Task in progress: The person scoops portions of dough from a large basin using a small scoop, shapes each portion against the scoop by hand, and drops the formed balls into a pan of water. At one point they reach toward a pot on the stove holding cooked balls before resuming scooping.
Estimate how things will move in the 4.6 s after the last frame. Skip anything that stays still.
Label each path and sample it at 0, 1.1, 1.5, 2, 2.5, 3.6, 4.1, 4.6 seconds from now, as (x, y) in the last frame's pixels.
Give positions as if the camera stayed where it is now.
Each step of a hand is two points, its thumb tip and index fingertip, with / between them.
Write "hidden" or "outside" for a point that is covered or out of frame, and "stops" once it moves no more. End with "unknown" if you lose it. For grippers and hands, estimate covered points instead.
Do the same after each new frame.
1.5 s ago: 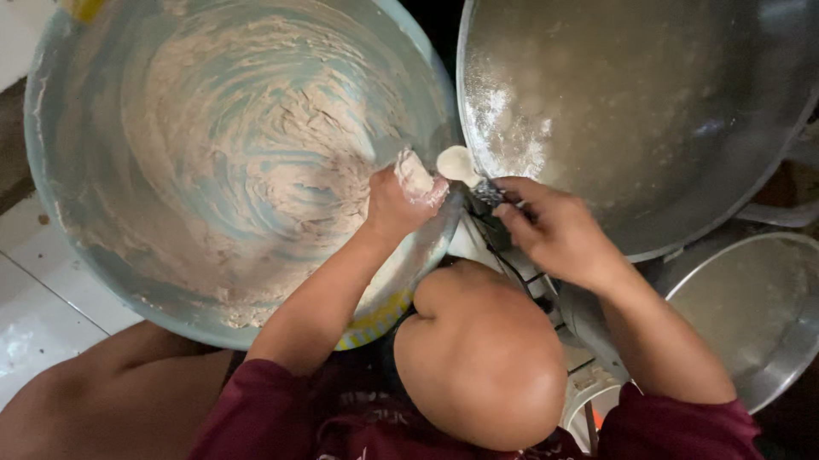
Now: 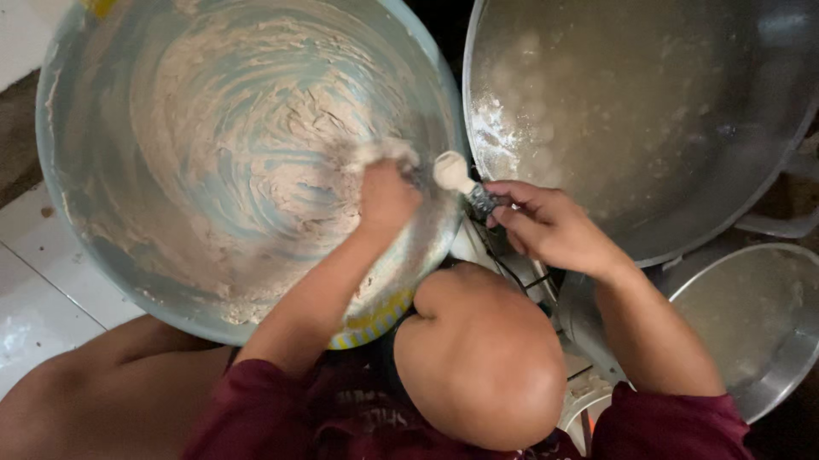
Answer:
small white scoop with dark handle: (471, 190) (478, 209) (550, 205) (496, 198) (487, 210) (471, 218) (591, 189) (499, 220)
mass of pale sticky dough: (381, 155) (391, 161) (378, 150) (423, 176) (394, 150) (422, 178) (372, 170) (424, 194)
left hand: (416, 186)/(407, 180) (463, 194)/(457, 191) (420, 166)/(397, 163) (454, 183)/(440, 180) (431, 191)/(422, 173) (453, 203)/(448, 195) (382, 174)/(369, 148) (456, 200)/(435, 196)
right hand: (504, 213)/(488, 190) (499, 236)/(495, 207) (558, 236)/(563, 205) (519, 235)/(519, 204) (513, 237)/(501, 211) (490, 248)/(486, 216) (597, 227)/(605, 195) (526, 248)/(518, 220)

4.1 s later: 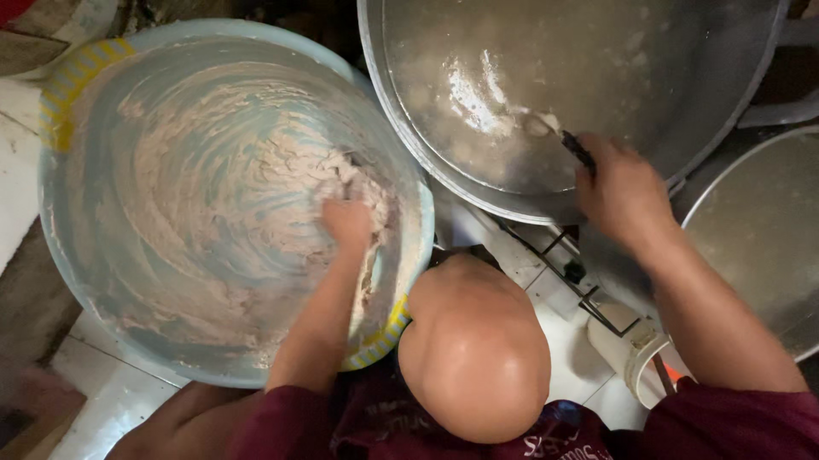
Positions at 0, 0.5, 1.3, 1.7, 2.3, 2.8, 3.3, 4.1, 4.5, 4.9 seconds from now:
small white scoop with dark handle: (563, 134) (469, 200) (551, 146) (461, 194) (493, 181) (540, 146) (451, 215) (479, 191) (450, 216) (576, 118)
mass of pale sticky dough: (354, 185) (391, 198) (373, 180) (398, 199) (337, 161) (388, 185) (386, 181) (400, 200) (387, 179) (378, 186)
left hand: (365, 186)/(345, 167) (424, 194)/(403, 197) (404, 191)/(391, 176) (429, 194)/(410, 197) (357, 167)/(347, 166) (418, 176)/(404, 189) (429, 197)/(418, 188) (429, 189)/(414, 200) (424, 197)/(414, 197) (389, 180)/(376, 183)
right hand: (582, 171)/(580, 134) (503, 220)/(489, 194) (575, 179)/(577, 141) (492, 220)/(480, 190) (517, 200)/(501, 176) (556, 178)/(549, 157) (479, 232)/(459, 206) (507, 216)/(495, 188) (479, 229)/(459, 211) (583, 155)/(588, 119)

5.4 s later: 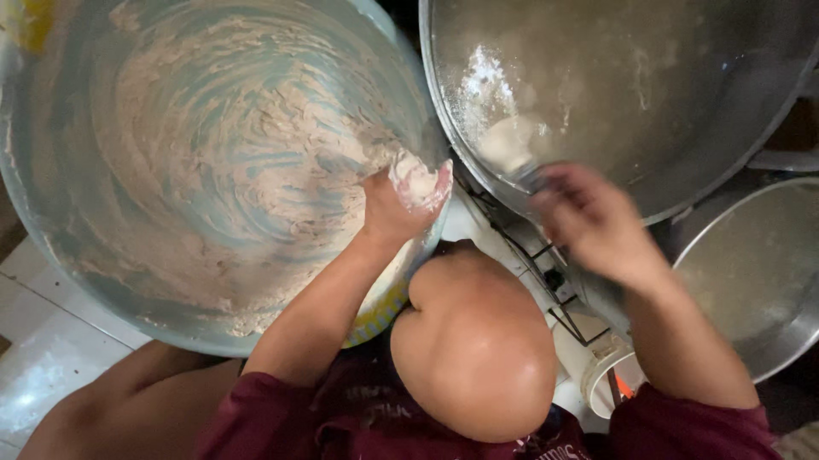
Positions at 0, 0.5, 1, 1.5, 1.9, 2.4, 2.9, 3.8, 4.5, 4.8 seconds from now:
small white scoop with dark handle: (525, 170) (484, 194) (548, 164) (463, 198) (601, 103) (505, 182) (466, 186) (472, 178) (563, 72) (605, 43)
mass of pale sticky dough: (413, 176) (385, 153) (401, 172) (396, 158) (379, 154) (407, 171) (389, 147) (412, 168) (368, 157) (401, 152)
left hand: (442, 167)/(425, 178) (421, 165)/(416, 160) (429, 171)/(416, 185) (441, 185)/(430, 177) (399, 158)/(379, 163) (439, 167)/(418, 178) (420, 175)/(416, 165) (446, 166)/(426, 168) (375, 128)/(360, 126) (414, 139)/(409, 139)
right hand: (544, 203)/(537, 182) (513, 219)/(498, 196) (555, 197)/(558, 166) (492, 222)/(472, 193) (603, 140)/(607, 106) (534, 204)/(523, 187) (497, 207)/(480, 187) (502, 207)/(497, 175) (566, 112)/(566, 87) (600, 77)/(612, 55)

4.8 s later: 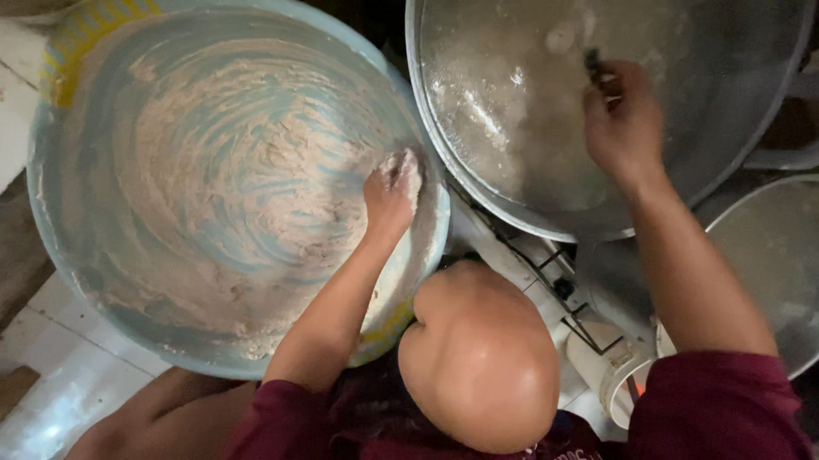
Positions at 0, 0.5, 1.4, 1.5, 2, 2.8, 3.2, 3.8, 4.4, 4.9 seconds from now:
small white scoop with dark handle: (590, 57) (456, 195) (576, 79) (518, 134) (444, 200) (624, 45) (476, 188) (538, 155) (450, 204) (536, 129)
mass of pale sticky dough: (402, 172) (418, 184) (389, 162) (397, 172) (368, 163) (385, 179) (403, 190) (385, 164) (411, 190) (345, 160)
left hand: (413, 160)/(409, 160) (441, 189)/(432, 180) (414, 162)/(415, 168) (426, 169)/(420, 170) (396, 192)/(383, 185) (415, 190)/(418, 192) (434, 191)/(416, 183) (405, 159)/(403, 164) (435, 197)/(426, 186) (376, 159)/(350, 170)
right hand: (588, 89)/(598, 68) (480, 221)/(472, 185) (573, 121)/(579, 98) (534, 172)/(528, 142) (470, 224)/(455, 199) (625, 97)/(637, 72) (506, 215)/(502, 186) (554, 187)/(548, 159) (480, 231)/(464, 195) (562, 170)/(550, 136)

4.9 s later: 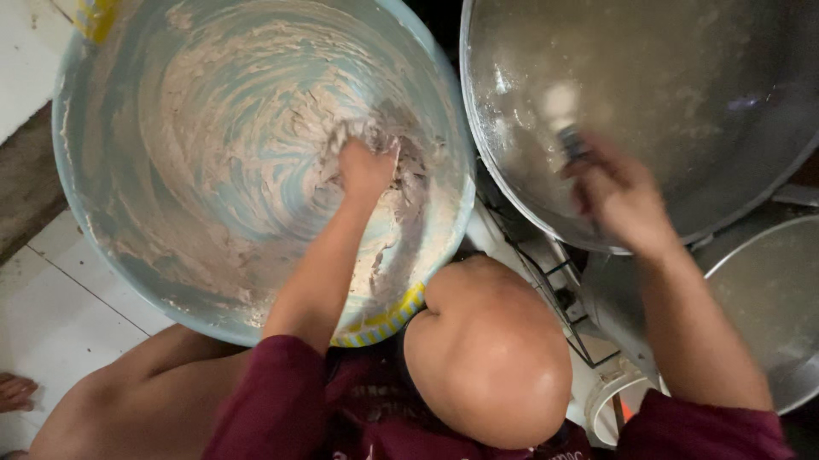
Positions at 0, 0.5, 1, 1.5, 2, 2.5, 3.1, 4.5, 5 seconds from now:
small white scoop with dark handle: (567, 130) (629, 107) (471, 201) (628, 98) (614, 120) (477, 204) (633, 100) (577, 156) (482, 202)
mass of pale sticky dough: (367, 139) (419, 157) (426, 162) (363, 173) (419, 162) (428, 163) (425, 168) (425, 165) (434, 163)
left hand: (399, 142)/(370, 150) (442, 166)/(438, 157) (455, 191)/(446, 180) (376, 155)/(365, 160) (450, 168)/(433, 178) (455, 192)/(450, 182) (437, 161)/(439, 161) (441, 170)/(441, 173) (465, 194)/(457, 178)
right hand: (588, 175)/(580, 139) (632, 159)/(638, 136) (501, 229)/(487, 199) (627, 137)/(640, 106) (613, 165)/(610, 149) (505, 233)/(490, 205) (630, 131)/(644, 104) (583, 189)/(579, 172) (504, 231)/(495, 202)

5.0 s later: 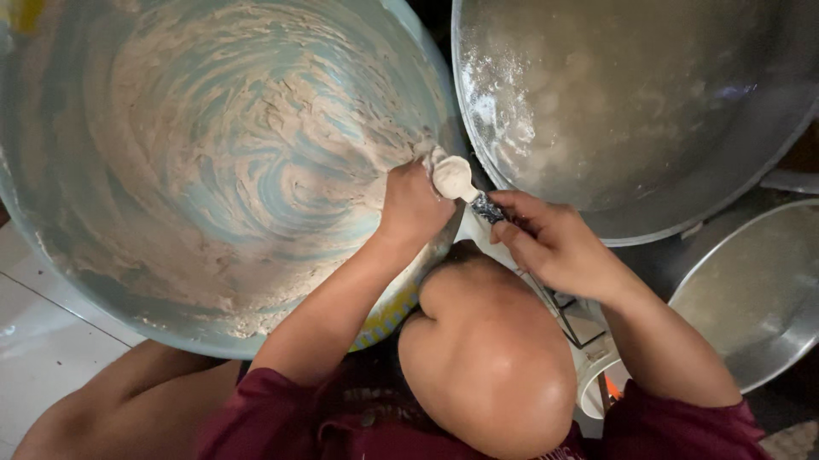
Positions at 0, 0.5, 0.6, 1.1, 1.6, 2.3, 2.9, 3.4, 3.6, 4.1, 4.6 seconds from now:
small white scoop with dark handle: (475, 198) (586, 111) (601, 98) (483, 191) (506, 177) (513, 175) (482, 176) (626, 61) (520, 167) (486, 196) (630, 140)
mass of pale sticky dough: (422, 156) (400, 165) (414, 171) (434, 175) (310, 171) (420, 174) (376, 150) (421, 173) (422, 169) (351, 187) (408, 161)
left hand: (455, 188)/(447, 171) (410, 150)/(414, 162) (421, 150)/(417, 146) (459, 177)/(444, 164) (337, 169)/(329, 160) (446, 172)/(431, 172) (404, 170)/(401, 156) (429, 172)/(421, 141) (451, 165)/(433, 167) (383, 220)/(374, 207) (409, 139)/(413, 145)
right hand: (498, 229)/(488, 198) (588, 147)/(588, 118) (607, 132)/(620, 104) (510, 225)/(507, 190) (533, 203)/(518, 188) (536, 204)/(538, 181) (518, 201)/(501, 178) (624, 105)/(635, 87) (547, 200)/(538, 170) (516, 224)/(499, 196) (631, 183)/(647, 153)

